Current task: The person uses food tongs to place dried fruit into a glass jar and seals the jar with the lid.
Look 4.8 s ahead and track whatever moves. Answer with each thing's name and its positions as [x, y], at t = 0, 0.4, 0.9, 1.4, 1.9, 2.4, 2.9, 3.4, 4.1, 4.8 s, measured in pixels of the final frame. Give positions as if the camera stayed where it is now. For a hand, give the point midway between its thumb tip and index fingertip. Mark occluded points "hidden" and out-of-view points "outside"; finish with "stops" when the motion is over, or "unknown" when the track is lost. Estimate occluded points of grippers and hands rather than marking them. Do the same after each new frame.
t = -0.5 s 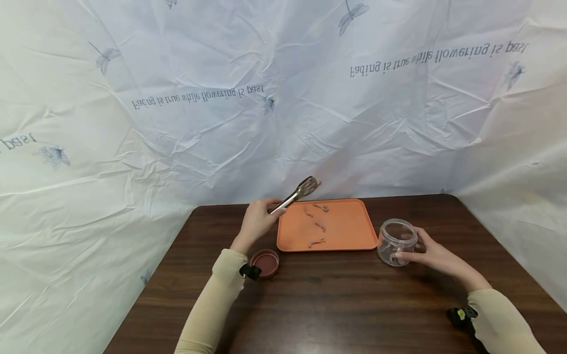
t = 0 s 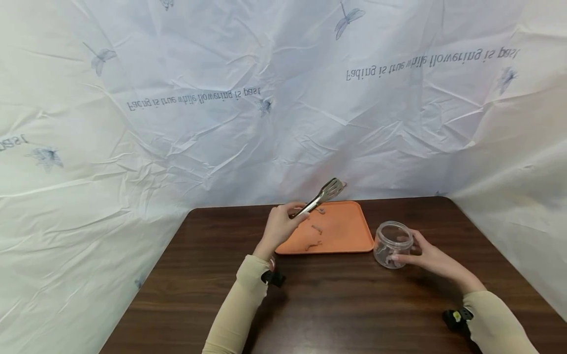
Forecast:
metal food tongs: [318, 200] [342, 206] [359, 217] [365, 227] [367, 230] [367, 230] [367, 228] [352, 216] [315, 197] [290, 201]
dried fruit strip: [344, 185] [370, 193] [391, 205] [398, 216] [400, 221] [399, 224] hidden hidden hidden hidden
left hand: [311, 211] [333, 217] [350, 228] [357, 236] [358, 240] [358, 240] [358, 239] [344, 226] [309, 207] [286, 208]

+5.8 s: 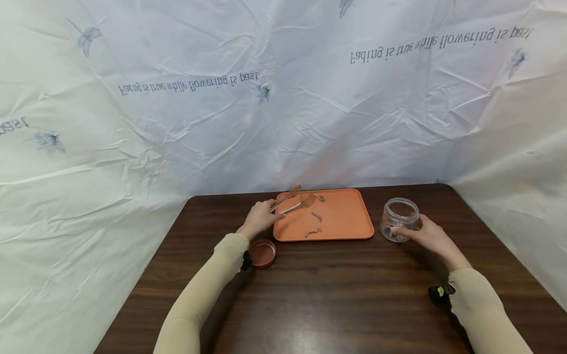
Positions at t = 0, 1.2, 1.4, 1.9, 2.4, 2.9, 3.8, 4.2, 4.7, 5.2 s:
metal food tongs: [291, 202] [296, 213] [297, 212] [297, 213] [297, 213] [299, 205] [340, 176] [370, 179] [395, 192] [397, 197]
clear glass jar: [400, 220] [411, 226] stops
dried fruit strip: [305, 204] hidden hidden [314, 210] [314, 209] [315, 202] [359, 176] [390, 178] [417, 194] [417, 199]
left hand: [283, 210] [289, 221] [290, 222] [290, 222] [289, 222] [294, 213] [336, 188] [364, 192] [391, 205] [391, 211]
right hand: [404, 223] [419, 228] stops

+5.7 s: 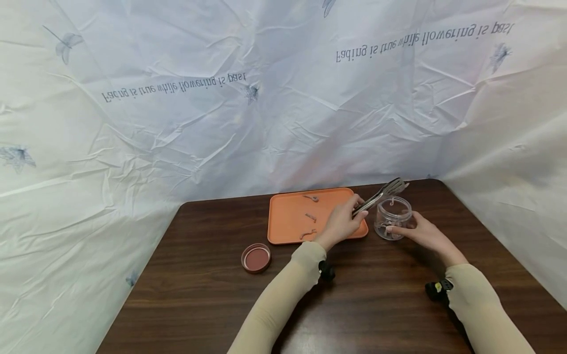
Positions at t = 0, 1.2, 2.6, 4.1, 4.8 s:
metal food tongs: [378, 196] [374, 198] [327, 180] [285, 211] [284, 228]
left hand: [371, 210] [368, 212] [320, 189] [276, 219] [275, 234]

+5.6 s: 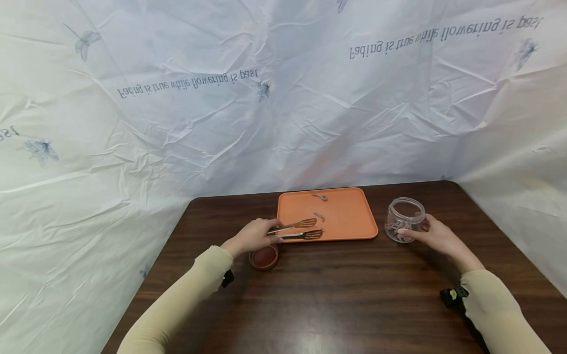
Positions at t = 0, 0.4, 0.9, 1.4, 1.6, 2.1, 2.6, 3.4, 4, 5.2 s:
metal food tongs: [293, 230] [293, 231] [294, 232] [295, 230] [294, 225] [292, 207] [304, 189] [355, 171] [382, 166] [386, 195]
dried fruit strip: [315, 233] [316, 231] [317, 233] [318, 230] [317, 224] [316, 204] [330, 182] [386, 163] [418, 157] [417, 191]
left hand: [285, 236] [286, 237] [286, 238] [287, 235] [286, 230] [284, 215] [296, 197] [344, 179] [372, 175] [375, 203]

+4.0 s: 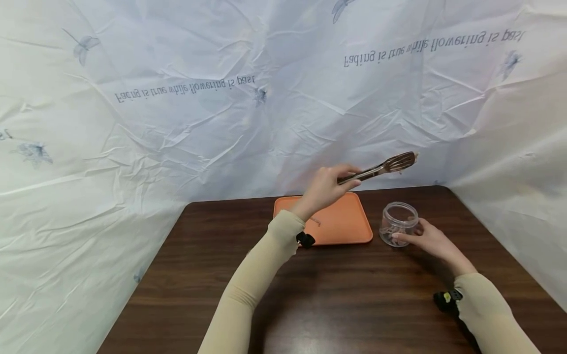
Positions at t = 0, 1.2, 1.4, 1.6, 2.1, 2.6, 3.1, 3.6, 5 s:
metal food tongs: [376, 170] [380, 199] [380, 202] [378, 203] [374, 199] [344, 185] [309, 183] [298, 191] [300, 221]
dried fruit strip: [410, 161] [410, 195] [410, 197] hidden hidden hidden hidden hidden hidden
left hand: [366, 179] [370, 207] [369, 209] [368, 210] [364, 206] [336, 192] [304, 187] [292, 197] [292, 226]

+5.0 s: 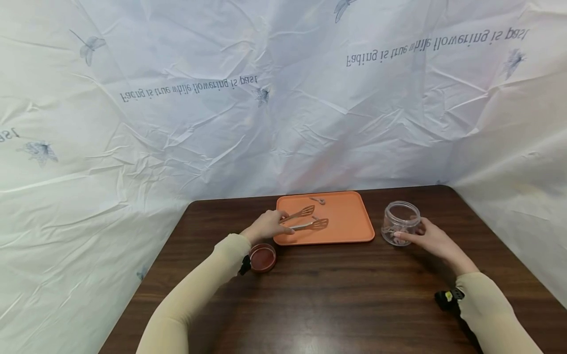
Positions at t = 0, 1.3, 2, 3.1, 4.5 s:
metal food tongs: [302, 220] [303, 225] [304, 224] [289, 176] [351, 153]
dried fruit strip: [316, 219] [327, 224] [327, 224] [317, 167] [387, 137]
left hand: [294, 225] [297, 230] [297, 230] [281, 184] [343, 162]

